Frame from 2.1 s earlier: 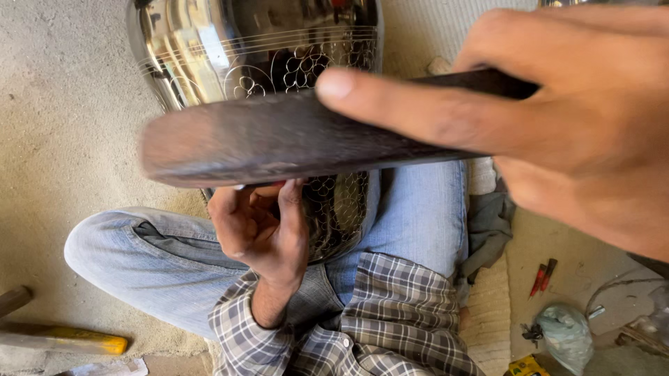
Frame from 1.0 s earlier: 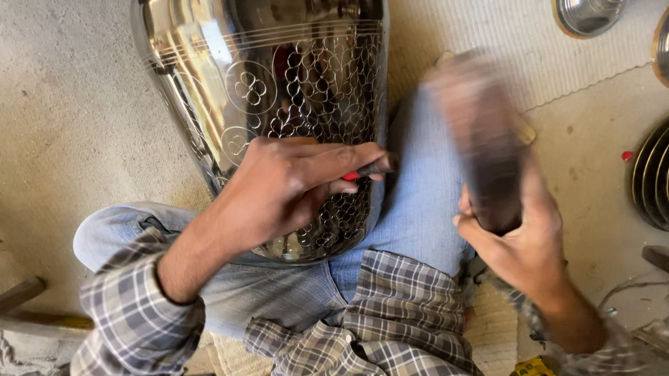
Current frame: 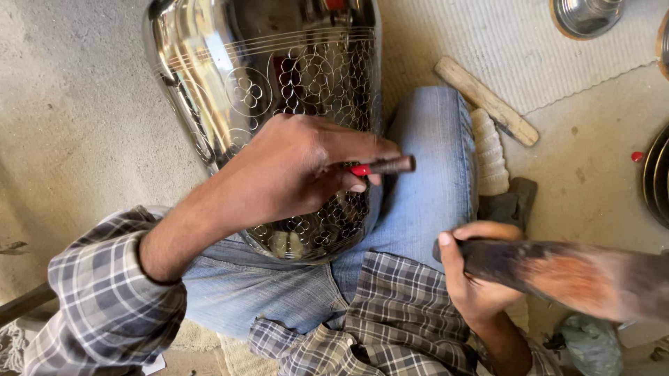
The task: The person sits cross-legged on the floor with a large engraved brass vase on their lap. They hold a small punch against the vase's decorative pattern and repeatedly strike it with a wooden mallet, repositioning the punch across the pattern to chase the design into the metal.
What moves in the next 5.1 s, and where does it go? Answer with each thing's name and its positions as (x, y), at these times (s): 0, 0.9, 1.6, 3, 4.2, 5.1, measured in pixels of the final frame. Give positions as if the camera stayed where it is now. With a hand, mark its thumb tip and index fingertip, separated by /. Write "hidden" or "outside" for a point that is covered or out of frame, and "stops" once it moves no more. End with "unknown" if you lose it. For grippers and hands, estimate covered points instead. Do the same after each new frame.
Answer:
dark wooden mallet: (559, 274) (473, 212) (442, 136) (491, 179) (423, 183) (324, 169)
small metal punch with red band: (378, 167) (380, 195) (278, 171) (367, 184) (363, 174) (348, 171)
left hand: (357, 171)/(392, 155) (358, 197)/(401, 188) (301, 171)/(264, 150) (332, 183)/(380, 169) (345, 175)/(373, 158) (298, 197)/(282, 186)
right hand: (449, 232)/(496, 224) (434, 255)/(460, 232) (456, 184)/(493, 144) (444, 238)/(498, 182) (434, 246)/(449, 186) (468, 164)/(371, 148)

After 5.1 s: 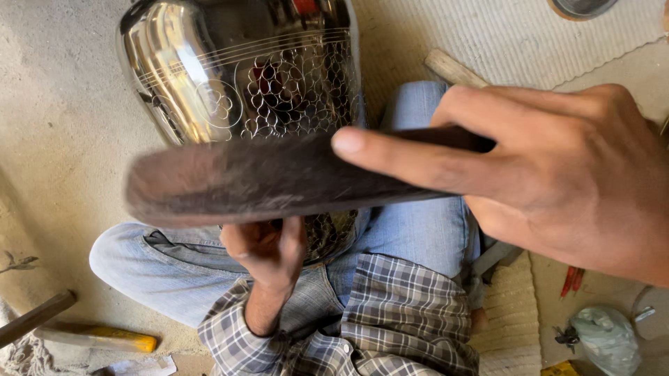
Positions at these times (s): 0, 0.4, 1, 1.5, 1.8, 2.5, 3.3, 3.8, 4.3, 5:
dark wooden mallet: (303, 175) (425, 126) (437, 197) (483, 174) (417, 162) (370, 92) (423, 180) (436, 195) (453, 199) (438, 171)
small metal punch with red band: (337, 173) (331, 171) (368, 167) (372, 178) (342, 171) (273, 184) (356, 171) (374, 185) (381, 176) (371, 158)
left hand: (291, 201)/(274, 191) (327, 176)/(329, 150) (349, 182)/(377, 155) (343, 185)/(383, 168) (335, 179)/(349, 151) (293, 182)/(257, 168) (341, 183)/(357, 159) (353, 199)/(380, 180) (366, 185)/(396, 169) (356, 172)/(374, 145)
right hand: (453, 161)/(345, 153) (473, 190)/(479, 114) (433, 255)/(460, 196) (448, 237)/(492, 172) (454, 195)/(456, 148) (455, 157)/(470, 83) (454, 229)/(463, 171) (437, 245)/(469, 192) (434, 251)/(474, 192) (449, 221)/(462, 170)

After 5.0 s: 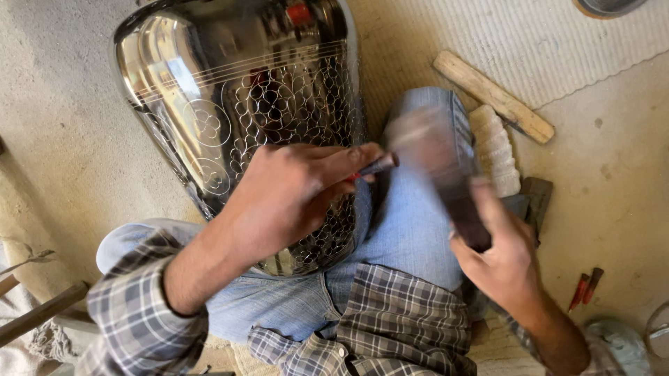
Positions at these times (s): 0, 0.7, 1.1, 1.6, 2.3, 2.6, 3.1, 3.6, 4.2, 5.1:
dark wooden mallet: (444, 178) (357, 149) (343, 176) (338, 183) (556, 197) (438, 197) (446, 221) (458, 221) (513, 145) (342, 152)
small metal punch with red band: (371, 168) (297, 187) hidden hidden (366, 170) (375, 180) (386, 195) (384, 202) (360, 158) hidden
left hand: (355, 182)/(374, 155) (300, 183)/(285, 159) (292, 195)/(268, 182) (285, 199)/(220, 174) (349, 181)/(384, 150) (352, 186)/(386, 167) (369, 200)/(411, 189) (359, 211)/(407, 198) (342, 167)/(365, 139) (292, 180)/(265, 170)
right hand: (453, 229)/(469, 178) (484, 181)/(406, 131) (483, 171)/(373, 157) (456, 187)/(395, 151) (487, 290)/(540, 229) (427, 271)/(467, 218) (416, 278)/(454, 228) (415, 283)/(466, 233) (459, 237)/(502, 173) (499, 189)/(425, 137)

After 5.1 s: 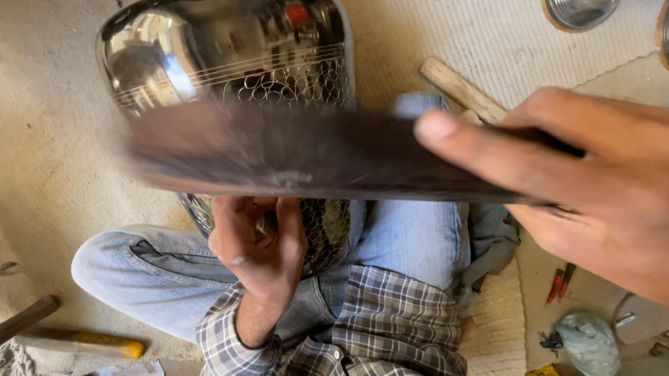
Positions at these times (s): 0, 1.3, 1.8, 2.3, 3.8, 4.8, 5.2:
dark wooden mallet: (340, 155) (482, 200) (527, 209) (479, 131) (530, 158) (545, 211) (418, 205)
small metal punch with red band: hidden (369, 181) (371, 179) (342, 155) (299, 181) (363, 195) (367, 210)
left hand: (285, 183)/(259, 173) (344, 191)/(380, 171) (350, 189)/(393, 171) (331, 164)/(348, 132) (308, 195)/(300, 159) (324, 201)/(370, 186) (346, 221)/(386, 201)
right hand: (489, 190)/(424, 140) (440, 245)/(492, 196) (455, 243)/(515, 200) (457, 207)/(500, 133) (431, 224)/(473, 178) (470, 291)/(527, 227) (415, 273)/(449, 221)

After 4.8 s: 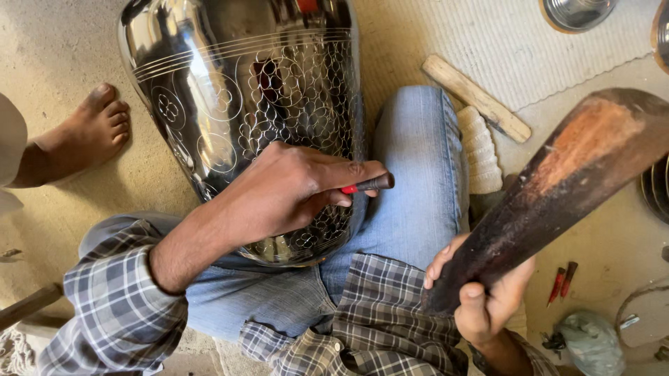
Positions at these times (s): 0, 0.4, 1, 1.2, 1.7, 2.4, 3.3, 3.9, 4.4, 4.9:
dark wooden mallet: (544, 198) (420, 198) (487, 220) (479, 207) (511, 163) (418, 168) (446, 209) (423, 208) (452, 206) (424, 206)
small metal punch with red band: (366, 185) (369, 199) (367, 211) (348, 163) (329, 153) (341, 168) (376, 191) (372, 191) (379, 183) (372, 179)
left hand: (327, 191)/(373, 175) (349, 210)/(388, 190) (331, 207)/(385, 204) (335, 170)/(364, 148) (334, 172)/(329, 136) (337, 176)/(345, 146) (358, 207)/(388, 187) (350, 204)/(383, 183) (361, 198)/(395, 176) (345, 178)/(374, 176)
right hand: (471, 278)/(527, 216) (416, 266)/(450, 214) (422, 281)/(473, 234) (427, 270)/(480, 220) (442, 227)/(499, 176) (464, 223)/(484, 166) (418, 261)/(468, 212) (428, 258)/(463, 210) (420, 255)/(476, 206) (430, 255)/(480, 203)

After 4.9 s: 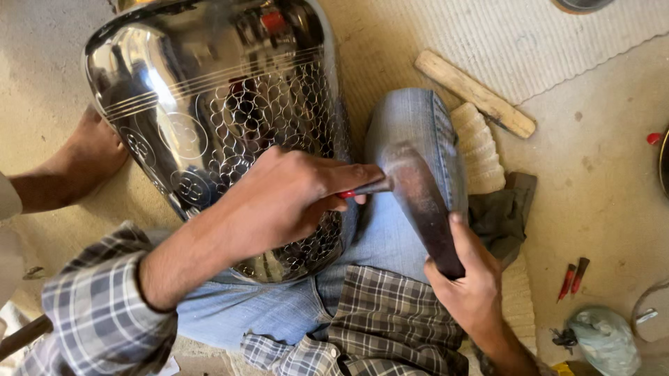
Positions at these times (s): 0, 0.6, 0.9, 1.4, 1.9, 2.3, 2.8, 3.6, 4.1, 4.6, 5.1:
dark wooden mallet: (423, 209) (427, 164) (567, 101) (420, 140) (525, 111) (432, 143) (410, 170) (491, 193) (421, 175) (389, 132) (363, 93)
small metal punch with red band: (364, 189) (293, 173) (296, 182) (297, 168) (303, 171) (327, 174) (335, 179) (372, 197) (347, 167) (294, 173) (273, 185)
left hand: (337, 189)/(366, 186) (306, 177)/(289, 155) (304, 191)/(290, 173) (305, 179)/(292, 155) (308, 186)/(299, 152) (323, 183)/(331, 155) (325, 196)/(339, 154) (335, 200)/(384, 193) (327, 182)/(345, 153) (295, 183)/(291, 159) (289, 183)/(266, 178)
right hand: (432, 258)/(480, 206) (449, 219)/(463, 164) (479, 198)/(514, 155) (458, 185)/(484, 126) (478, 184)/(536, 139) (445, 211)/(460, 142) (441, 223)/(450, 160) (432, 247)/(507, 194) (444, 224)/(462, 166) (467, 184)/(444, 141) (469, 169)/(459, 102)

